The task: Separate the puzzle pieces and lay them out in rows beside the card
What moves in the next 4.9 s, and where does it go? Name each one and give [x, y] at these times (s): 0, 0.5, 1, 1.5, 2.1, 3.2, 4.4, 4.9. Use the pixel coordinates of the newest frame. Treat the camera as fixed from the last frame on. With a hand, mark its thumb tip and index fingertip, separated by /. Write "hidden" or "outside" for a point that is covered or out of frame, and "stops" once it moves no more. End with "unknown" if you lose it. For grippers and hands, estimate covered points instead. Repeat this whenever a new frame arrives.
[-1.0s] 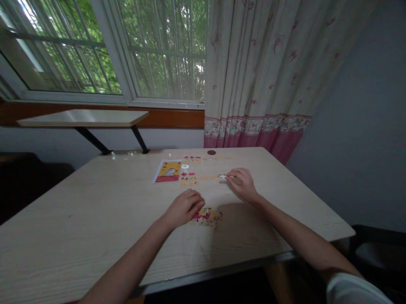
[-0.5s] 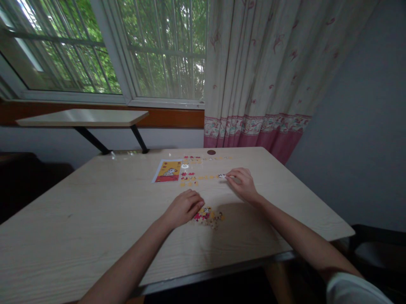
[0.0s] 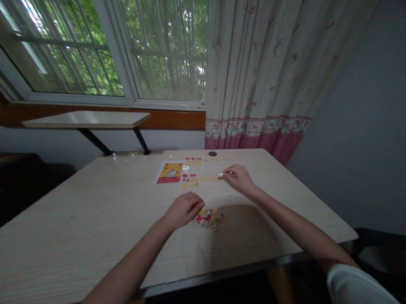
white puzzle piece: [220, 175] [210, 163] [208, 163] stops
white and yellow puzzle piece: hidden hidden hidden hidden hidden [209, 210] [208, 199] [224, 175]
left hand: [203, 205]/[203, 207] [202, 204]/[202, 206] [202, 204]/[202, 206] [202, 204]/[202, 206] [199, 203]/[199, 207] [206, 211]/[207, 212] [205, 203]/[205, 198] [203, 206]/[200, 208]
right hand: [224, 174]/[223, 174] [214, 164]/[213, 164] [211, 163]/[209, 164] [209, 162]/[209, 163] [212, 187]/[209, 188] [214, 214]/[211, 211] [213, 198]/[213, 197] [229, 177]/[227, 176]

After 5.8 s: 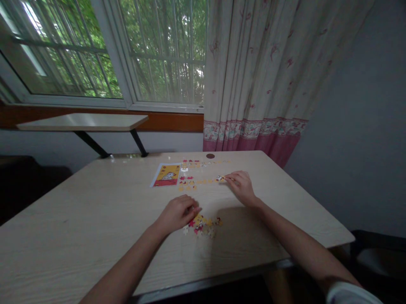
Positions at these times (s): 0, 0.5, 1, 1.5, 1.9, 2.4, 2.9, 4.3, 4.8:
white and yellow puzzle piece: [219, 178] [217, 168] [212, 165] stops
red puzzle piece with dark marks: hidden hidden hidden hidden hidden [185, 225] [184, 224] [205, 207] [204, 203]
left hand: [199, 209]/[195, 212] [199, 209]/[195, 212] [197, 208]/[194, 211] [197, 208]/[193, 212] [192, 207]/[190, 211] [187, 235]/[184, 225] [180, 230]/[183, 226] [204, 208]/[201, 208] [202, 203]/[202, 211]
right hand: [226, 180]/[224, 179] [220, 168]/[220, 168] [215, 166]/[214, 166] [213, 165]/[212, 165] [213, 164]/[212, 165] [214, 198]/[213, 200] [214, 203]/[213, 204] [207, 207]/[208, 207] [210, 200]/[206, 201]

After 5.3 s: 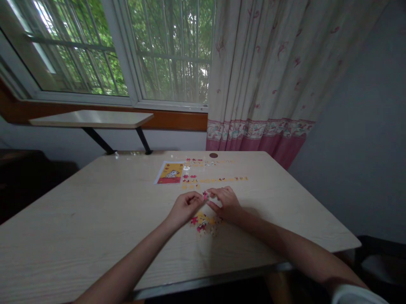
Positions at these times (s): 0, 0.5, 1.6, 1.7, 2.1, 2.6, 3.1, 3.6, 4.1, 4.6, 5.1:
red puzzle piece with dark marks: [206, 194] [206, 196] [227, 175] [228, 175] [226, 177] [208, 175] [202, 175] stops
left hand: [205, 199]/[204, 203] [204, 200]/[204, 204] [201, 206]/[196, 210] [200, 206]/[196, 210] [200, 207]/[196, 211] [200, 207]/[196, 211] [198, 205]/[194, 210] [196, 203]/[192, 208] [198, 202]/[192, 208] [197, 203]/[191, 208] [196, 218]/[191, 216]
right hand: [209, 202]/[208, 193] [209, 201]/[208, 195] [229, 181]/[227, 174] [229, 181]/[227, 175] [228, 182]/[226, 176] [209, 178]/[209, 175] [203, 177]/[203, 175] [202, 174]/[203, 173] [201, 176]/[201, 175] [202, 174]/[202, 174] [216, 200]/[215, 201]

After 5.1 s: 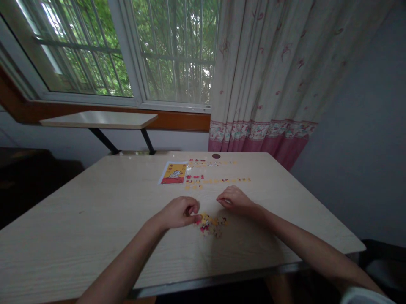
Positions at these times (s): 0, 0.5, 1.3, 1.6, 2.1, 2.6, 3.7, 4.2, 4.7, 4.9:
pinkish red puzzle piece: [197, 220] [197, 217] [212, 208] [212, 205] [214, 206] [211, 201] [226, 183] stops
left hand: [199, 218]/[194, 216] [196, 222]/[198, 221] [212, 208]/[211, 209] [211, 208]/[210, 207] [210, 208]/[212, 205] [209, 205]/[209, 201] [203, 208]/[198, 211] stops
right hand: [219, 201]/[218, 202] [219, 203]/[218, 204] [211, 213]/[211, 208] [212, 209]/[212, 208] [213, 207]/[213, 208] [213, 205]/[213, 199] [230, 187]/[229, 182] stops

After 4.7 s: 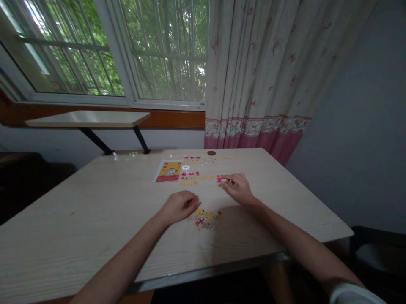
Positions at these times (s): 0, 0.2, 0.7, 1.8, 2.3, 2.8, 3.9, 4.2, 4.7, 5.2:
pinkish red puzzle piece: [219, 179] [218, 180] [207, 172] [202, 173] stops
pinkish red puzzle piece: hidden hidden hidden hidden hidden [210, 212] [204, 205] [206, 201] [217, 181] [220, 178]
left hand: [199, 203]/[193, 207] [199, 203]/[193, 207] [199, 203]/[192, 208] [198, 203]/[193, 208] [198, 205]/[194, 209] [199, 209]/[198, 210] [205, 205]/[205, 206] [202, 202]/[202, 203] [201, 203]/[201, 204] [201, 203]/[198, 206]
right hand: [222, 184]/[222, 179] [222, 183]/[221, 179] [209, 172]/[209, 171] [204, 173]/[204, 173] [209, 179]/[207, 180] [216, 217]/[214, 212] [207, 209]/[208, 205] [210, 199]/[211, 198] [221, 184]/[221, 183] [225, 180]/[225, 180]

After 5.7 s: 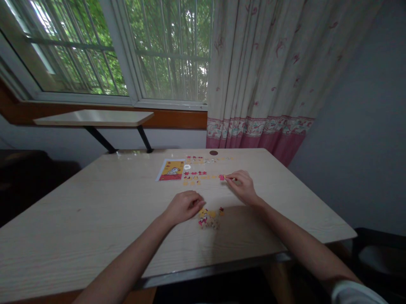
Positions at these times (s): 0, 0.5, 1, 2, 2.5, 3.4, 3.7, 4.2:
pinkish red puzzle piece: [222, 177] [211, 171] stops
red and yellow puzzle piece: [221, 209] [221, 209] [221, 209] [221, 209] [220, 208] [210, 206] [208, 200] [208, 197]
left hand: [203, 203]/[200, 206] [202, 202]/[199, 204] [202, 201]/[199, 205] [193, 204]/[187, 209] [188, 216]/[190, 214] [207, 210]/[204, 213] [207, 205]/[205, 208] [206, 201]/[204, 205]
right hand: [226, 179]/[226, 179] [214, 171]/[214, 171] [213, 172]/[213, 172] [225, 214]/[219, 208] [221, 212]/[220, 208] [210, 205]/[210, 204] [211, 199]/[210, 196] [210, 201]/[211, 194]

